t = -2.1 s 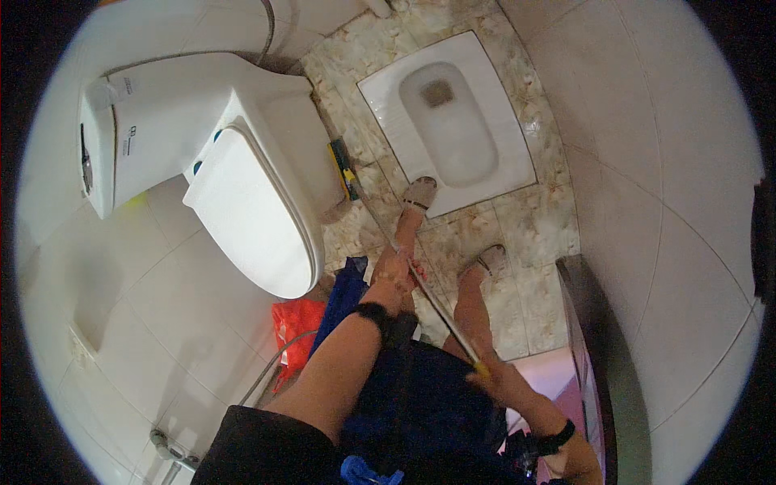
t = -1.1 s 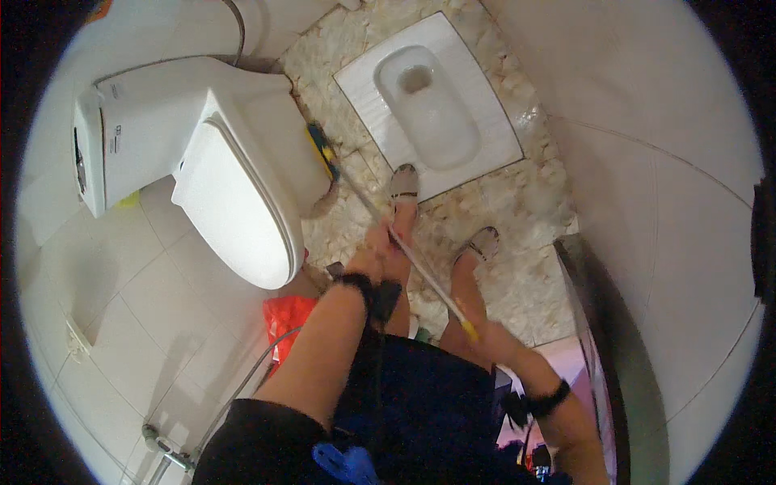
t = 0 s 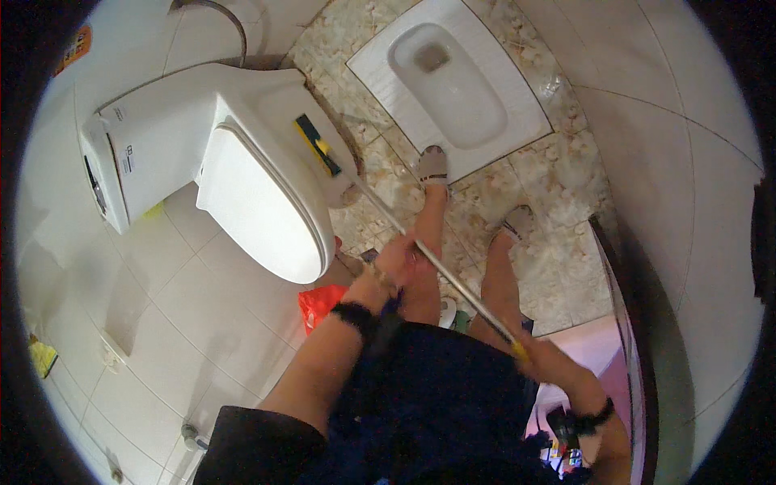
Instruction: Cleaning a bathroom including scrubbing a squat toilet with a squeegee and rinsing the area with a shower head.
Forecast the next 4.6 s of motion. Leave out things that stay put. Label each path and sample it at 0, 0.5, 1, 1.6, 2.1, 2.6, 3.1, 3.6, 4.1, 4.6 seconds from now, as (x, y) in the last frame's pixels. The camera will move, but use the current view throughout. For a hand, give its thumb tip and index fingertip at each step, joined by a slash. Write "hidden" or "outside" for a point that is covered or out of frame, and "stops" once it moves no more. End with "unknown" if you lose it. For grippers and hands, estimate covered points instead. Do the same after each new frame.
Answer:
long-handled floor brush with yellow and green head: (412, 241) (414, 242) (414, 270) (422, 235) (391, 241) (389, 240) (371, 222) (353, 160) (354, 152) (362, 170)
left hand: (409, 230)/(423, 241) (416, 236)/(427, 244) (424, 261)/(429, 261) (419, 240)/(425, 239) (390, 234)/(401, 242) (399, 239)/(413, 249) (374, 215)/(383, 223) (344, 147)/(353, 155) (355, 146)/(363, 152) (364, 161)/(377, 170)
right hand: (517, 368)/(510, 327) (514, 370)/(507, 327) (504, 395)/(498, 351) (494, 362)/(489, 319) (504, 379)/(492, 333) (529, 396)/(512, 344) (497, 366)/(480, 319) (435, 296)/(427, 239) (405, 281)/(413, 234) (441, 286)/(433, 245)

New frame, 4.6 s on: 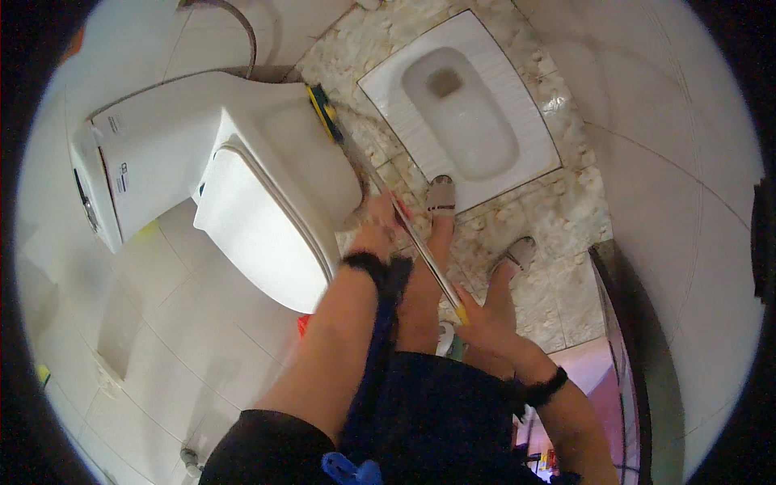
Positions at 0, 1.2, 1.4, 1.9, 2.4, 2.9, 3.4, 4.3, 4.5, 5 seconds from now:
long-handled floor brush with yellow and green head: (390, 204) (377, 161) (391, 181) (410, 202) (400, 201) (439, 255) (442, 274) (426, 289) (466, 302) (467, 297)
left hand: (390, 191)/(403, 201) (371, 147)/(380, 152) (388, 161)/(397, 168) (415, 193)/(422, 200) (406, 191)/(414, 199) (451, 256)/(460, 268) (441, 289)/(440, 287) (424, 284)/(419, 276) (466, 311)/(462, 309) (468, 274)/(479, 284)
right hand: (468, 330)/(461, 287) (437, 299)/(445, 252) (453, 315)/(459, 257) (473, 338)/(473, 289) (457, 337)/(467, 292) (499, 391)/(512, 357) (501, 397)/(513, 363) (497, 388)/(498, 357) (531, 374)/(531, 344) (556, 423)/(563, 380)

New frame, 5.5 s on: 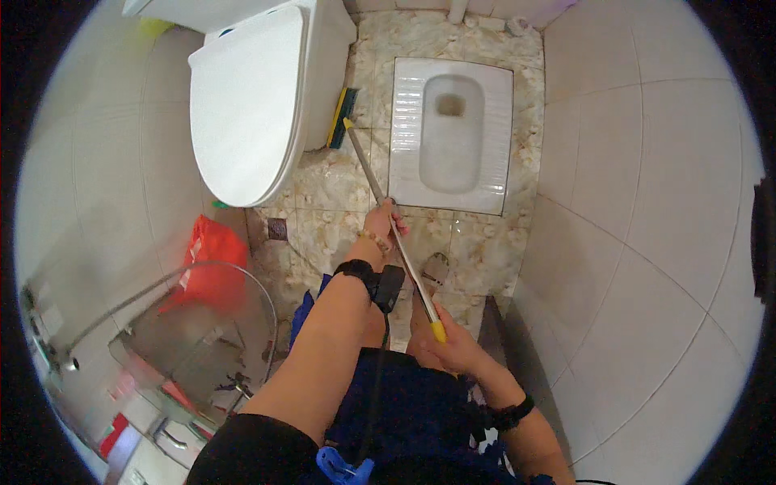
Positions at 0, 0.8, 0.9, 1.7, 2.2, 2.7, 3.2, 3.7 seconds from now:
long-handled floor brush with yellow and green head: (392, 218) (358, 290) (357, 290) (331, 307) (318, 306) (316, 318) (312, 309) (298, 322)
left hand: (386, 207)/(391, 216) (378, 282)/(385, 286) (382, 283)/(389, 286) (351, 292)/(361, 289) (335, 290)/(345, 287) (327, 303)/(337, 303) (327, 295)/(333, 295) (310, 308)/(314, 308)
right hand: (424, 346)/(433, 300) (422, 399)/(424, 364) (418, 397)/(419, 360) (366, 337)/(368, 322) (342, 325)/(348, 313) (353, 347)/(349, 333) (363, 340)/(359, 325) (311, 328)/(312, 318)

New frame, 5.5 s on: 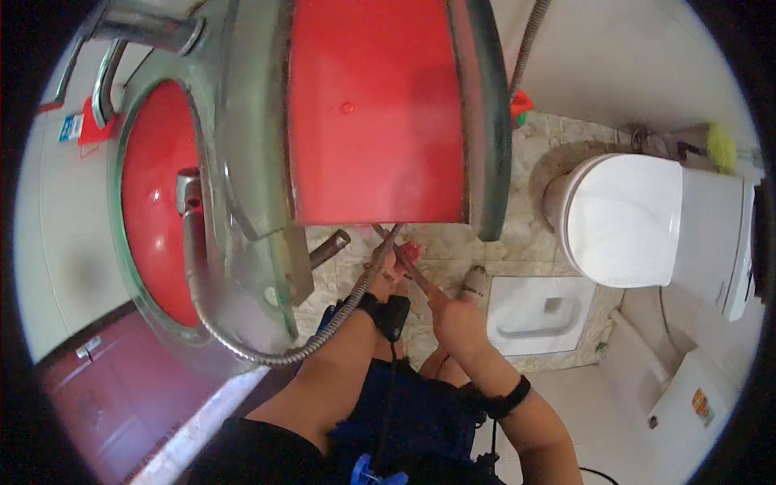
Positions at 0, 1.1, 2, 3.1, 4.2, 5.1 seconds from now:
long-handled floor brush with yellow and green head: (401, 256) (322, 303) (280, 280) (281, 289) (284, 279) (312, 264)
green bottle with black pump: (322, 211) (322, 211) (322, 211) (316, 218) (310, 282) (310, 282)
tall white pump bottle: hidden hidden hidden (302, 194) (294, 206) (297, 286)
left hand: (394, 237)/(412, 247) (349, 348)/(373, 325) (315, 318)/(331, 306) (293, 348)/(304, 314) (301, 339)/(306, 308) (341, 328)/(344, 303)
right hand: (443, 311)/(439, 290) (347, 330)/(365, 299) (283, 288)/(292, 276) (343, 198)/(337, 190) (304, 178)/(300, 167) (284, 238)/(287, 223)

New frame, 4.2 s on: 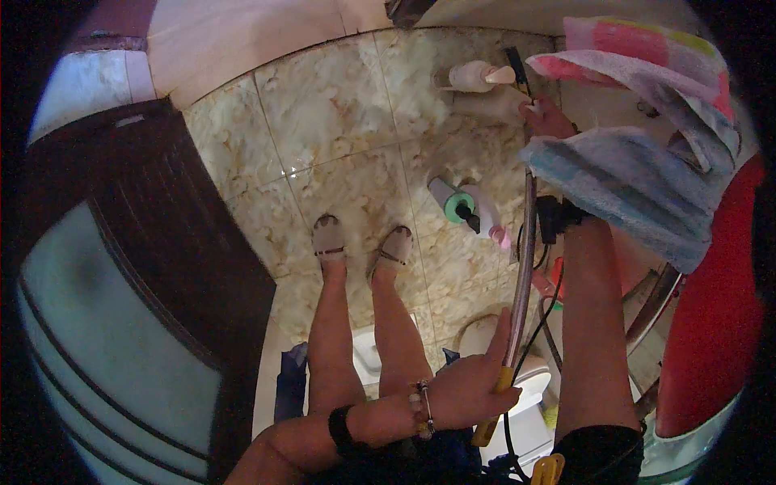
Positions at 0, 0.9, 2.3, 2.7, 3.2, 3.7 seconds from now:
long-handled floor brush with yellow and green head: (527, 249) (506, 241) (487, 251) (454, 219) (435, 197) (326, 238)
tall white pump bottle: (491, 107) (442, 194) stops
left hand: (522, 389)/(498, 312) (496, 372)/(481, 323) (476, 355)/(465, 316) (398, 339)/(408, 304) (363, 325)/(379, 293) (211, 416)/(229, 373)
right hand: (525, 125)/(530, 111) (489, 132)/(498, 124) (478, 200)/(499, 165) (467, 187)/(474, 190) (434, 166)/(435, 169) (313, 229)/(336, 216)

